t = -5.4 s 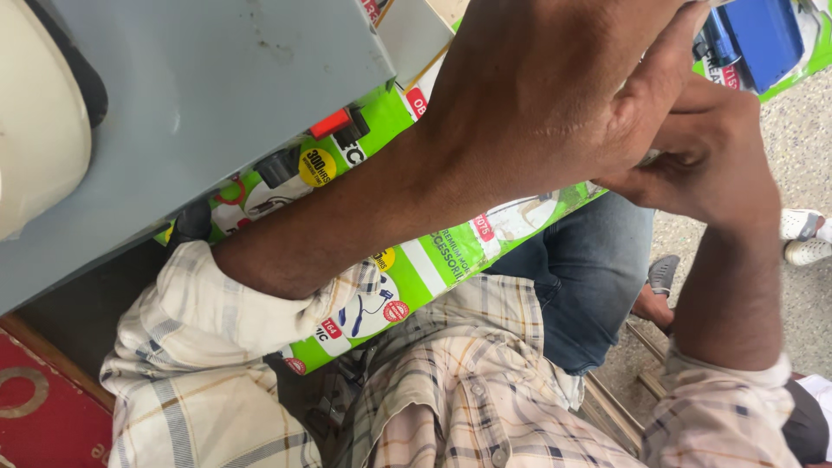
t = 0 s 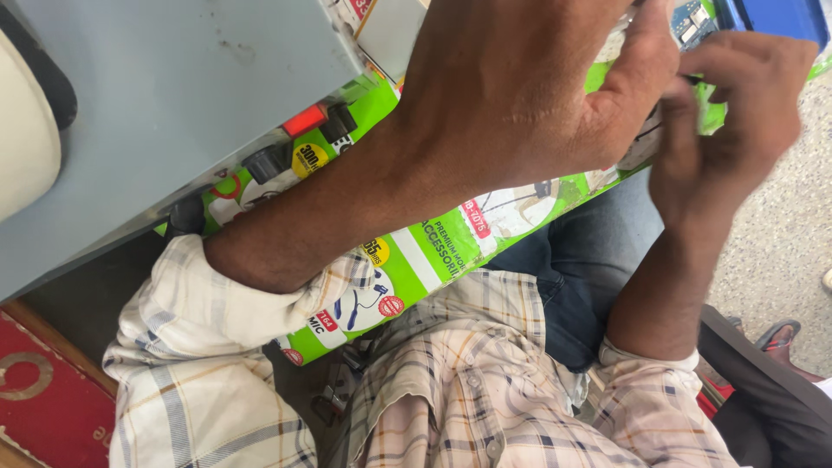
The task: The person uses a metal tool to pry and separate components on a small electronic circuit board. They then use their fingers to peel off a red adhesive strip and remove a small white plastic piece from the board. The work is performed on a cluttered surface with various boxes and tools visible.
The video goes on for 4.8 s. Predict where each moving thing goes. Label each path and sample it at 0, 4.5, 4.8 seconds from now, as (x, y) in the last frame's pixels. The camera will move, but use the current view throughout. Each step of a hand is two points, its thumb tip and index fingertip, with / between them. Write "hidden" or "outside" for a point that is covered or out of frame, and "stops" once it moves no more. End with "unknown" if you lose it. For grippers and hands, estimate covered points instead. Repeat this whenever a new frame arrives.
right hand: (661, 83)/(684, 76) (603, 110)/(611, 113) (596, 119)/(603, 109)

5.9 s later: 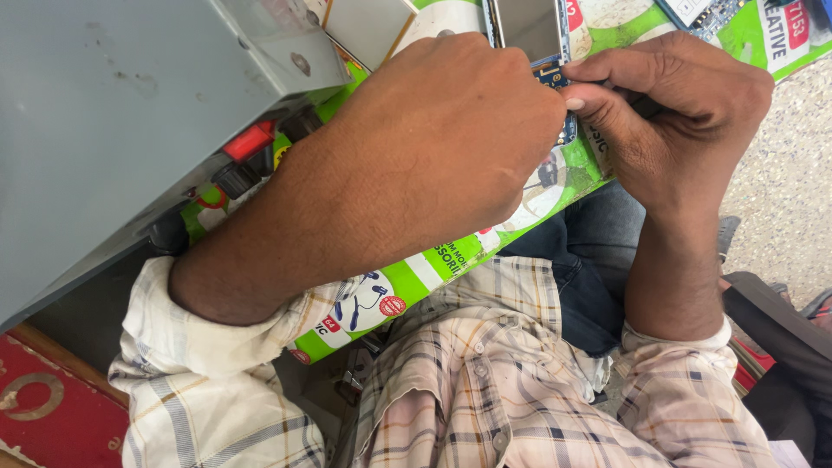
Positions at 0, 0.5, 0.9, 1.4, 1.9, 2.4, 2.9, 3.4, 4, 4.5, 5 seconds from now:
small black metal-tipped tool: hidden hidden hidden hidden hidden hidden hidden hidden hidden (609, 79) (570, 110)
left hand: (495, 159)/(489, 148) (497, 147)/(491, 136) (495, 149)/(483, 143) (510, 141)/(491, 143) (506, 142)/(484, 141) (507, 145)/(484, 140) (506, 154)/(490, 142) (512, 141)/(510, 135) (509, 133)/(506, 131) (534, 130)/(547, 125) (528, 129)/(557, 117)
right hand: (572, 100)/(589, 77) (568, 101)/(586, 78) (573, 101)/(589, 78) (580, 103)/(591, 77) (576, 99)/(591, 78) (581, 104)/(594, 79) (583, 102)/(595, 80) (582, 96)/(600, 78) (584, 94)/(604, 76) (628, 69)/(648, 59) (599, 104)/(606, 110)

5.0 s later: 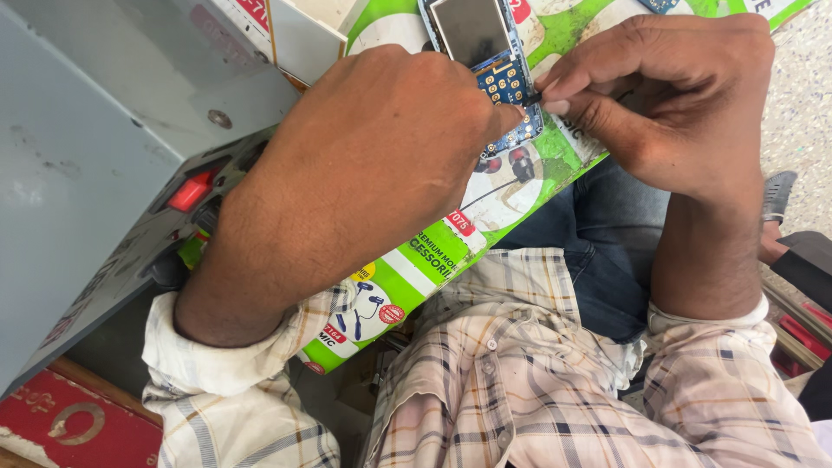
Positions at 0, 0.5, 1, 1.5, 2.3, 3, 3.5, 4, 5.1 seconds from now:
blue phone circuit board with screen: (489, 62) (490, 62) (487, 62) (485, 60) (485, 65) (484, 65) (484, 64) (489, 45) (501, 107)
small black metal-tipped tool: (533, 97) (534, 98) (536, 97) (533, 97) (533, 100) (545, 95) (545, 61) (546, 20) (546, 20)
left hand: (478, 130)/(512, 110) (475, 130)/(507, 114) (497, 126)/(471, 122) (503, 130)/(443, 137) (469, 142)/(475, 131) (466, 144)/(473, 135) (463, 138)/(436, 138) (496, 151)/(511, 118) (479, 126)/(514, 85)
right hand: (564, 87)/(570, 93) (561, 86)/(571, 85) (559, 87)/(570, 82) (559, 85)/(568, 84) (563, 88)/(569, 86) (576, 87)/(583, 82) (628, 28)/(640, 24) (633, 36)/(642, 9) (739, 27)/(751, 0)

